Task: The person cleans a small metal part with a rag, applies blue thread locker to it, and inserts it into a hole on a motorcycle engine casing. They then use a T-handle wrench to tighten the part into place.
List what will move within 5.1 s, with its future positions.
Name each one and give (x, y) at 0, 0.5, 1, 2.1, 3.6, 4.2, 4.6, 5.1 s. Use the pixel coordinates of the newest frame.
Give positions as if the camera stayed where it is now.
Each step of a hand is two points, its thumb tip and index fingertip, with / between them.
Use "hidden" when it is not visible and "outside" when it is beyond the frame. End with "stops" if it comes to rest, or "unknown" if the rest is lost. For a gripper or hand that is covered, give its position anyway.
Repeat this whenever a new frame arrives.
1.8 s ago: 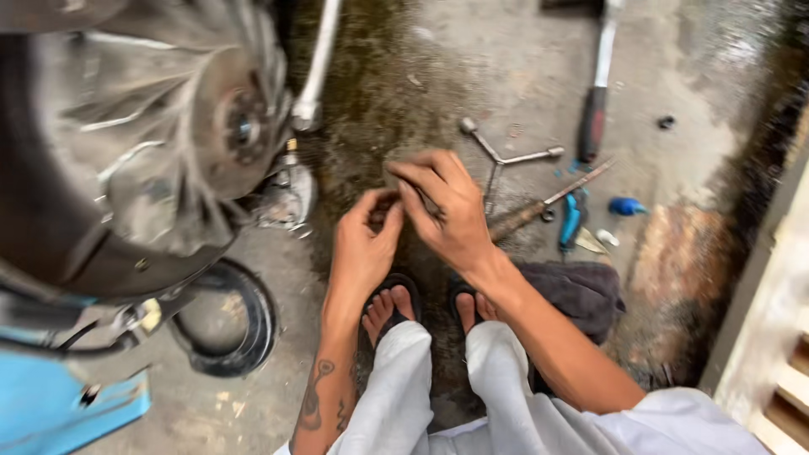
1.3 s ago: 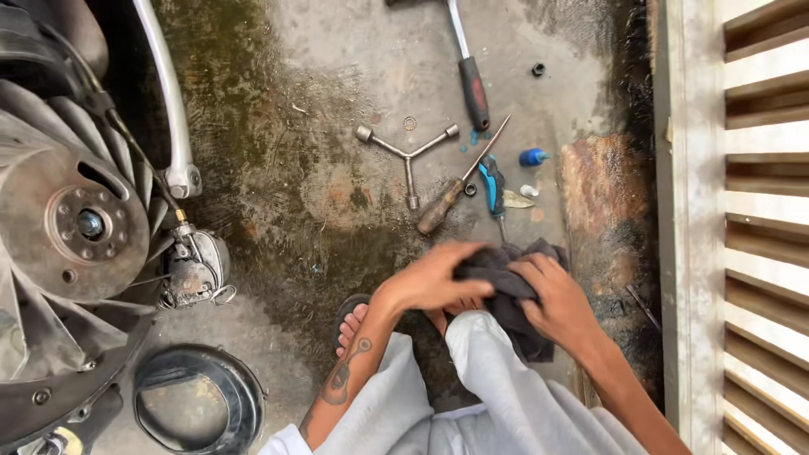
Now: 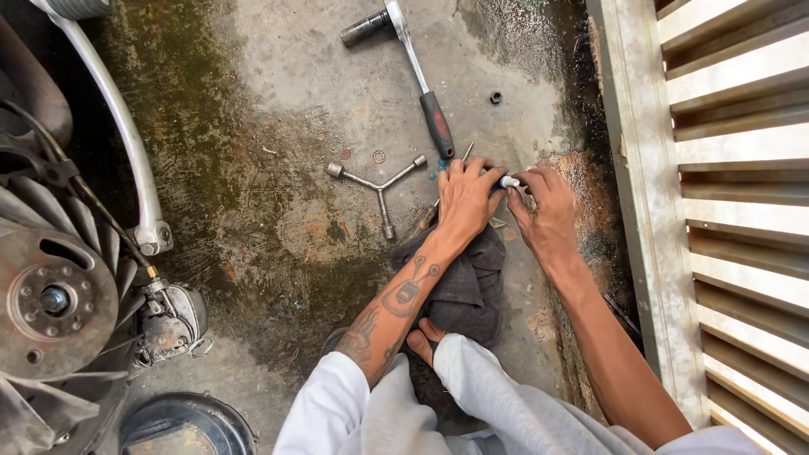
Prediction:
dark grey rag: (465, 286) (465, 286) (434, 233) (442, 188) (424, 207) (417, 176) stops
blue thread locker bottle: (497, 181) (399, 140) (384, 155) (401, 171) (373, 127) (367, 120) (365, 117) (361, 112)
small white bottle cap: (511, 182) (400, 133) (383, 149) (396, 177) (372, 122) (365, 114) (361, 110) (356, 105)
left hand: (502, 195)/(504, 174) (412, 147)/(405, 128) (396, 158)/(385, 142) (407, 182)/(398, 165) (376, 134)/(372, 116) (369, 138)/(356, 118) (344, 146)/(336, 133) (369, 120)/(353, 103)
right hand: (509, 186)/(513, 176) (457, 207)/(483, 173) (425, 207)/(456, 165) (447, 132)/(454, 116) (380, 130)/(382, 117) (354, 123)/(369, 107) (335, 138)/(363, 127) (358, 112)/(376, 99)

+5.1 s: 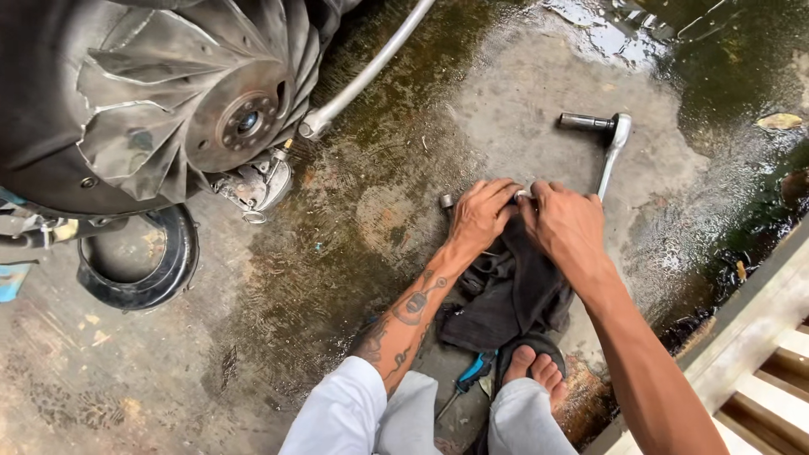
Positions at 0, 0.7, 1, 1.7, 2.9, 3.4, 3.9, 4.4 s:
Y-shaped socket wrench: (460, 235) (461, 246) (461, 244) (452, 233) (348, 200) (348, 194) (338, 192) (354, 184)
left hand: (516, 208)/(522, 189) (455, 226)/(437, 221) (466, 235)/(457, 243) (436, 223)/(443, 236) (267, 161)/(283, 144) (261, 156)/(278, 138) (248, 152)/(271, 140) (249, 150)/(273, 146)
right hand: (522, 203)/(541, 208) (529, 194)/(540, 186) (524, 195)/(543, 179) (466, 288)/(482, 222) (295, 188)/(285, 160) (286, 177)/(274, 153) (265, 180)/(252, 166) (261, 169)/(252, 164)

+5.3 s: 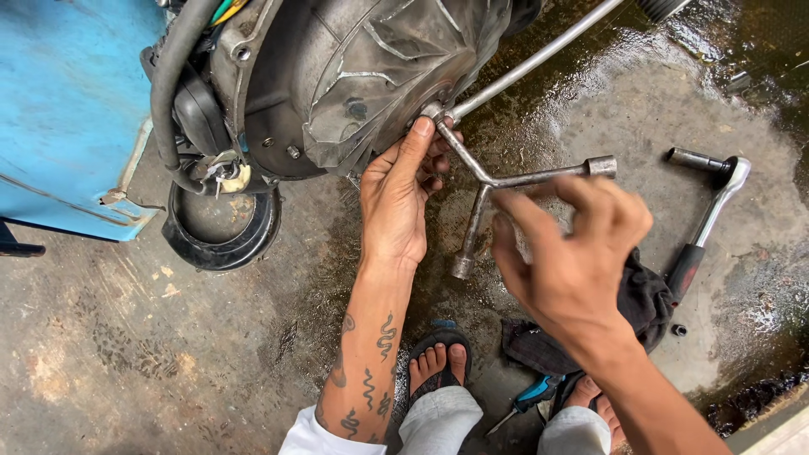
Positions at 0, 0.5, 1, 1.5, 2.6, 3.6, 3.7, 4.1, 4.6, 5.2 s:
Y-shaped socket wrench: (487, 182) (489, 184) (488, 181) (504, 195) (498, 176) (491, 188) (490, 187) (491, 175) (504, 204) (486, 178)
left hand: (425, 119)/(443, 118) (429, 136)/(438, 130) (427, 136)/(438, 131) (437, 152)/(448, 149) (421, 134)/(441, 133) (430, 138)/(449, 143) (430, 137)/(449, 142) (421, 134)/(437, 136) (443, 157)/(453, 152) (424, 136)/(441, 134)
right hand: (503, 207)/(511, 199) (475, 157)/(469, 126) (458, 166)/(442, 142) (471, 183)/(462, 152) (457, 160)/(444, 137) (467, 174)/(469, 130) (467, 172)/(469, 129) (450, 158)/(442, 130) (464, 182)/(465, 177) (468, 161)/(467, 143)

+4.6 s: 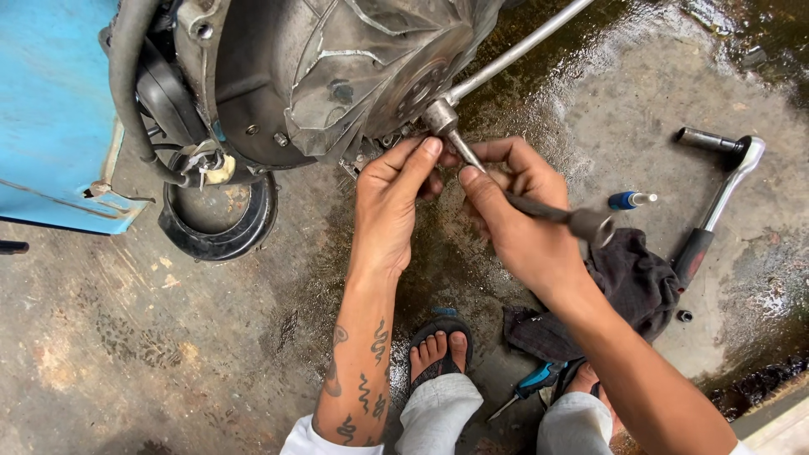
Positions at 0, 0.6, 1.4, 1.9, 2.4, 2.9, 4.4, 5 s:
Y-shaped socket wrench: (503, 192) (484, 165) (495, 175) (484, 161) (482, 160) (485, 177) (482, 167) (489, 158)
left hand: (438, 141)/(448, 136) (416, 119)/(435, 117) (424, 126)/(438, 141) (413, 129)/(429, 121) (408, 130)/(423, 118) stops
right hand: (460, 169)/(461, 164) (464, 146)/(463, 127) (465, 158)/(471, 147) (459, 146)/(464, 123) (457, 135)/(437, 140) (457, 156)/(456, 136) (456, 149)/(461, 130) (445, 131)/(442, 136)

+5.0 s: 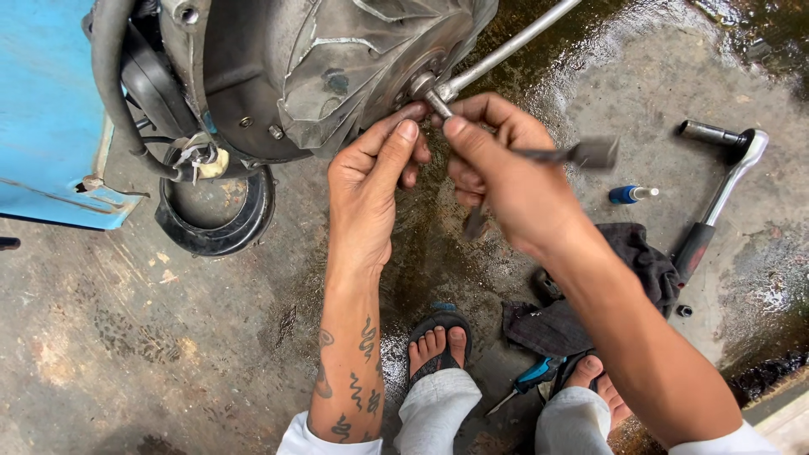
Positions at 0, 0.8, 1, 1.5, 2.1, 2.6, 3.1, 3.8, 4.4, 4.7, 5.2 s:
Y-shaped socket wrench: (493, 154) (487, 159) (480, 156) (489, 157) (484, 160) (481, 155) (487, 151) (486, 166) (477, 152) (484, 145) (502, 168)
left hand: (410, 129)/(422, 108) (418, 133)/(431, 114) (409, 129)/(424, 108) (403, 140)/(411, 112) (354, 109)/(356, 89) (343, 94)/(357, 92) (344, 91)/(357, 92) (343, 87)/(362, 89) stops
right hand: (447, 127)/(444, 132) (455, 142)/(461, 126) (454, 134)/(456, 113) (459, 131)/(443, 141) (453, 137)/(461, 122) (447, 125)/(466, 120) (437, 119)/(447, 123) (453, 136)/(463, 127) (445, 121)/(469, 127) (438, 118)/(453, 121) (463, 135)/(453, 146)

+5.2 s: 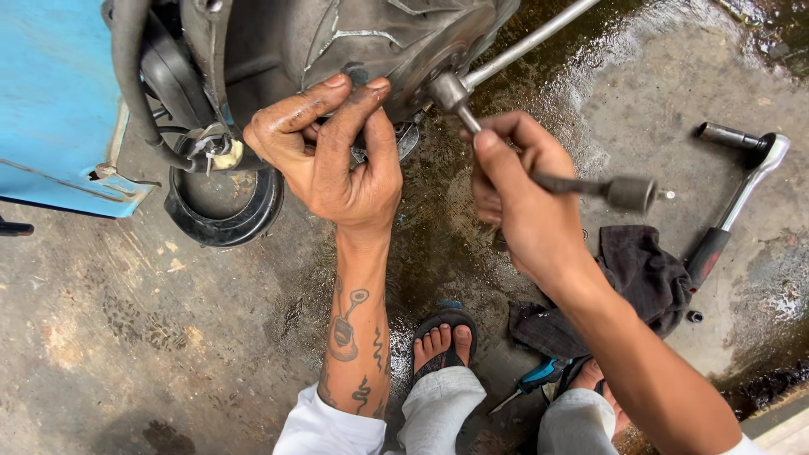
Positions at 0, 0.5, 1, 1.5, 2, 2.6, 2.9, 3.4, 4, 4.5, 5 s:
Y-shaped socket wrench: (518, 174) (497, 175) (498, 165) (499, 159) (499, 151) (500, 157) (511, 173) (494, 151) (499, 156) (489, 150) (500, 154)
left hand: (363, 88)/(377, 86) (358, 88)/(374, 88) (361, 89)/(376, 87) (356, 87)/(375, 88) (361, 87)/(379, 89) (360, 88)/(376, 88) (360, 89)/(378, 90) (361, 87)/(375, 89) (359, 87)/(374, 80) (360, 120)/(385, 108) (361, 113)/(398, 120)
right hand: (479, 139)/(467, 150) (464, 147)/(474, 132) (467, 134)/(475, 121) (462, 125)/(473, 116) (454, 115)/(466, 122) (479, 116)/(450, 129) (476, 141)/(481, 140) (456, 121)/(467, 108) (474, 114)/(453, 131) (456, 122)/(461, 109) (471, 111)/(437, 121)

